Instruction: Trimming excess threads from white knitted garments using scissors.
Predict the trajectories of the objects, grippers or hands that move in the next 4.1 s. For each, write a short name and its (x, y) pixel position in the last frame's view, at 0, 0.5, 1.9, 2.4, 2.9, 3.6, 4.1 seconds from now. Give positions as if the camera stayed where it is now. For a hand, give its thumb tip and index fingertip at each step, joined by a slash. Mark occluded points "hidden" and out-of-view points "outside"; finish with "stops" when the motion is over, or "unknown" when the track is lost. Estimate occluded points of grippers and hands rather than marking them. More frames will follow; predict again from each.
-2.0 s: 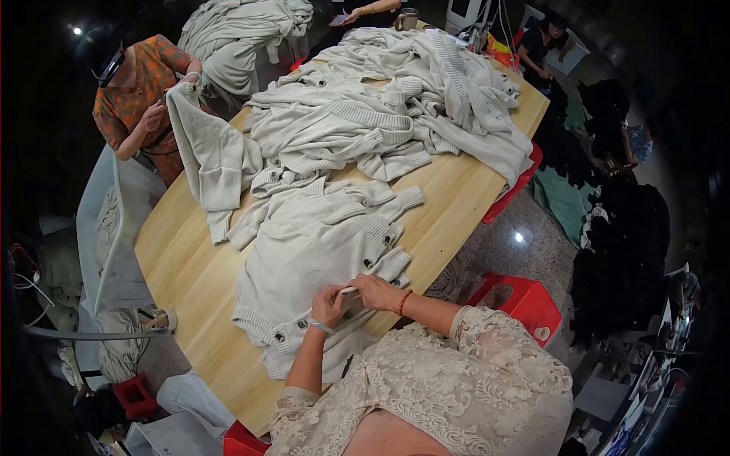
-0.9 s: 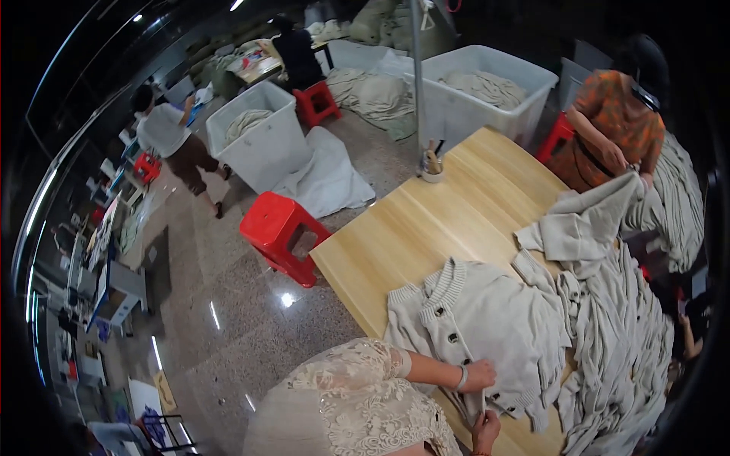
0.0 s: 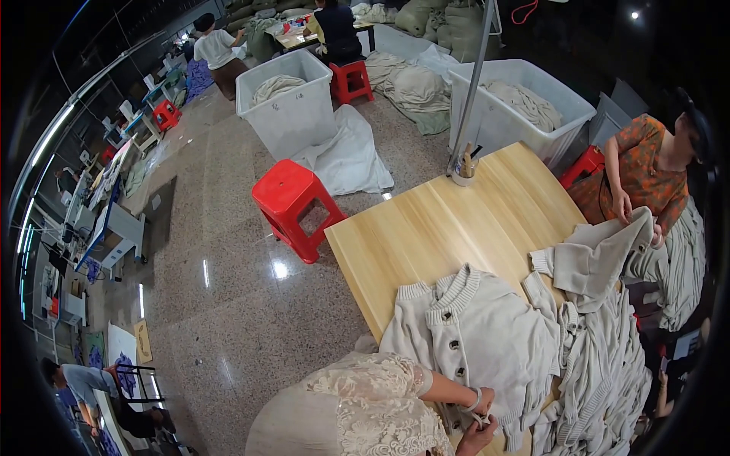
left hand: (478, 413)/(478, 412) (483, 414)/(482, 411) (474, 415)/(475, 415) (463, 393)/(469, 393) (456, 408)/(459, 405) (457, 414)/(463, 415) (459, 416)/(462, 416)
right hand: (477, 420)/(485, 417) (474, 417)/(479, 418) (472, 428)/(471, 426) (451, 427)/(456, 426) (446, 417)/(448, 417) (454, 420)/(462, 418) (455, 434)/(461, 427)

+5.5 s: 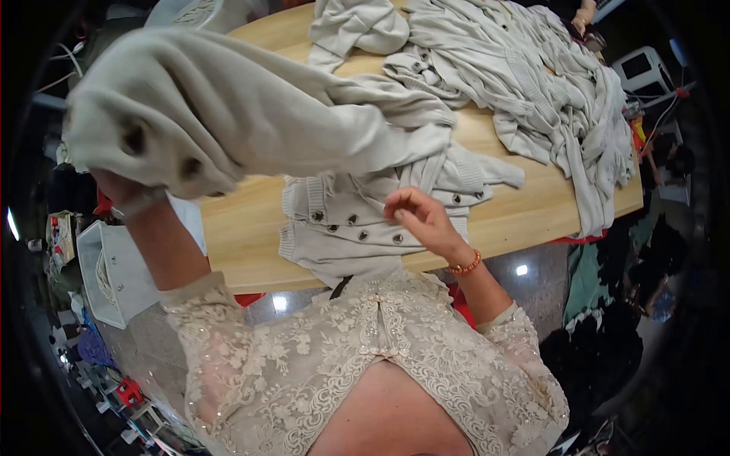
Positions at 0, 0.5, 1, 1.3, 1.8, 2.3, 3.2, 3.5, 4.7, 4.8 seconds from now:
white knitted cardigan with dark buttons: (234, 114) (276, 89) (280, 88) (280, 88) (280, 88) (266, 89) (203, 159) (297, 190) outside outside
white knitted cardigan with dark buttons: (382, 185) (382, 185) (390, 163) (379, 158) (376, 157) (377, 166) (415, 140) stops
left hand: (128, 112)/(107, 94) (211, 74)/(188, 68) (329, 224)/(327, 199) (325, 217)/(311, 191) (303, 195)/(287, 182) (271, 82)/(274, 101) (135, 182)/(159, 138) (240, 235)/(236, 204) (130, 34)/(140, 35) (142, 16)/(146, 17)
right hand: (399, 216)/(390, 205) (432, 217)/(438, 186) (449, 155)/(447, 141) (423, 171)/(424, 141) (410, 202)/(408, 188) (415, 203)/(415, 193) (310, 133)/(319, 95) (321, 195)/(312, 171) (372, 199)/(374, 195) (382, 197)/(383, 190)

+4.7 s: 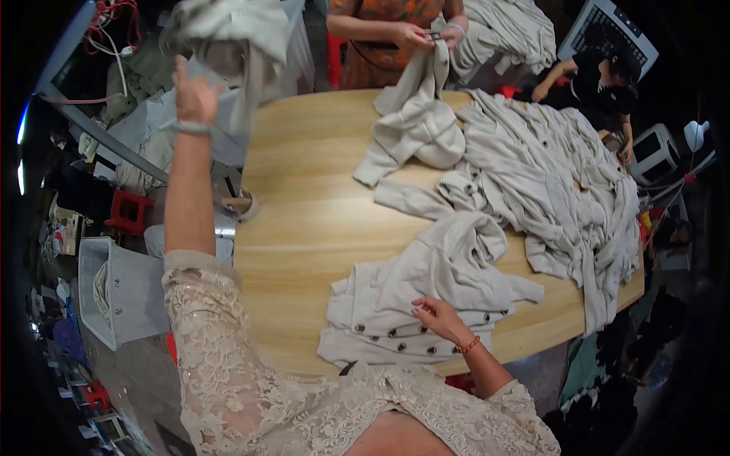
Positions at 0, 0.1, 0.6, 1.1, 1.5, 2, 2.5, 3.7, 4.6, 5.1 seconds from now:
white knitted cardigan with dark buttons: (234, 40) (276, 60) hidden hidden hidden hidden hidden hidden hidden hidden
white knitted cardigan with dark buttons: (428, 274) (428, 274) (435, 274) (439, 275) (438, 248) (428, 262) (430, 267) (434, 268) (437, 261) (431, 262)
left hand: (195, 73)/(203, 75) (216, 59)/(214, 56) (363, 331)/(374, 314) (358, 313)/(368, 301) (330, 225)/(343, 208) (347, 308)/(349, 287) (354, 331)/(358, 324) (368, 314)/(366, 303) (383, 303)/(376, 298) (387, 308)/(381, 307)
right hand: (416, 312)/(416, 306) (425, 311)/(425, 303) (460, 325)/(464, 300) (478, 311)/(471, 299) (532, 208)/(525, 192) (498, 282)/(494, 264) (415, 328)/(411, 309) (491, 277)/(496, 274) (495, 264)/(496, 251) (387, 310)/(389, 310)

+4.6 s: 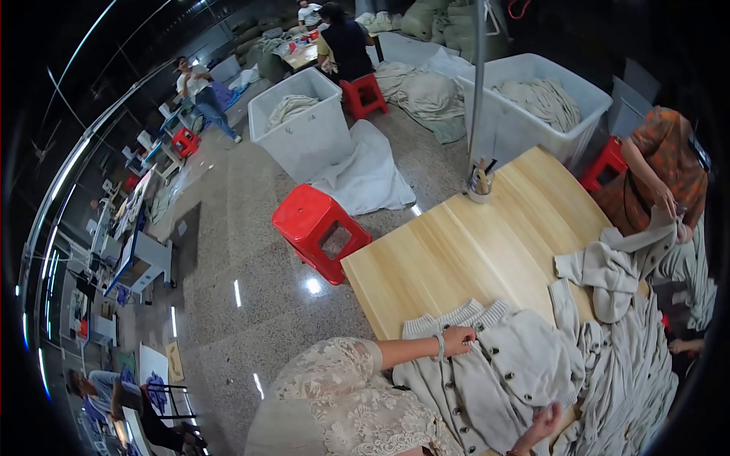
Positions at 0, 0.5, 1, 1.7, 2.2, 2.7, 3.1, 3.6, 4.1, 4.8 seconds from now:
left hand: (469, 347)/(470, 339) (470, 352)/(465, 348) (482, 345)/(488, 338) (479, 346)/(480, 343) (479, 349)/(477, 349) (473, 354)/(476, 350) (474, 350)/(475, 347) (472, 350)/(473, 348) (457, 367)/(464, 366) (474, 361)/(473, 358)
right hand: (544, 410)/(554, 402) (468, 353)/(467, 356) (468, 362)/(469, 361) (471, 361)/(473, 358) (474, 359)/(482, 347) (478, 358)/(478, 352) (482, 358)/(482, 350) (476, 365)/(474, 365) (464, 374)/(467, 369) (466, 371)/(477, 366)

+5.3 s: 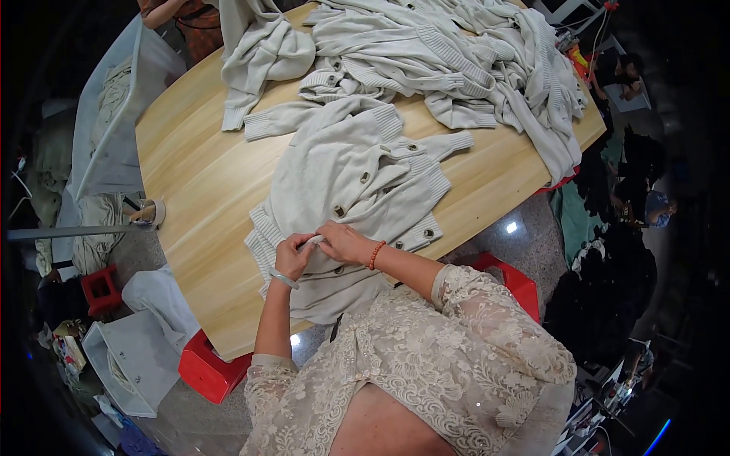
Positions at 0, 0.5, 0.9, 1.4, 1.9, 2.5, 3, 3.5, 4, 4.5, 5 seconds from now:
left hand: (313, 246)/(313, 236) (309, 242)/(311, 238) (309, 243)/(306, 241) (308, 240)/(303, 241) (306, 240)/(300, 240) (300, 239)/(295, 241) (294, 245)/(290, 247) (302, 256)/(302, 254) (332, 225)/(331, 214) (333, 221)/(332, 221) (337, 223)/(338, 223)
right hand: (324, 245)/(319, 234) (328, 239)/(321, 237) (332, 232)/(333, 229) (377, 161)/(391, 158) (388, 162)/(387, 162) (435, 163)/(432, 173) (442, 209)/(447, 216) (334, 247)/(327, 237) (349, 236)/(348, 233) (345, 236)/(346, 231) (347, 237)/(348, 223)

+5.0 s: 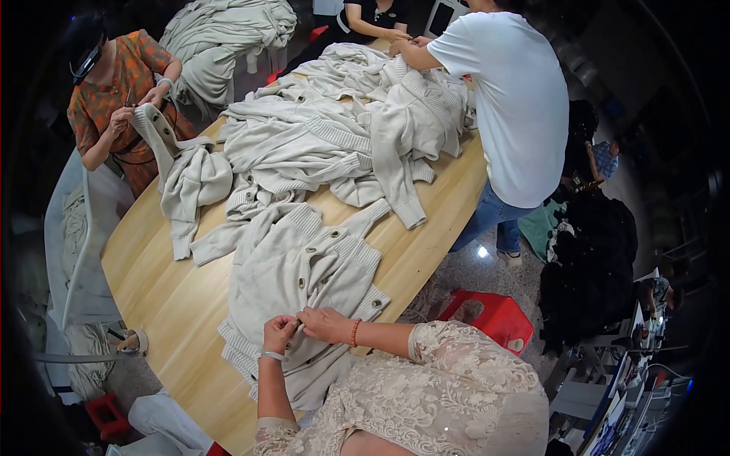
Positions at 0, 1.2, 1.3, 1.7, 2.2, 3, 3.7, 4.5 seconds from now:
left hand: (295, 320)/(296, 319) (296, 330)/(297, 327) (296, 331)/(294, 329) (300, 298)/(296, 288) (310, 296)/(310, 296) (307, 304)/(310, 297) (308, 307)/(312, 307) (310, 302)/(306, 299)
right hand: (307, 329)/(304, 318) (317, 326)/(317, 321) (326, 319)/(328, 313) (327, 315)/(328, 310) (322, 308)/(322, 300) (324, 303)/(320, 298) (325, 306)/(322, 302) (352, 288)/(352, 287)

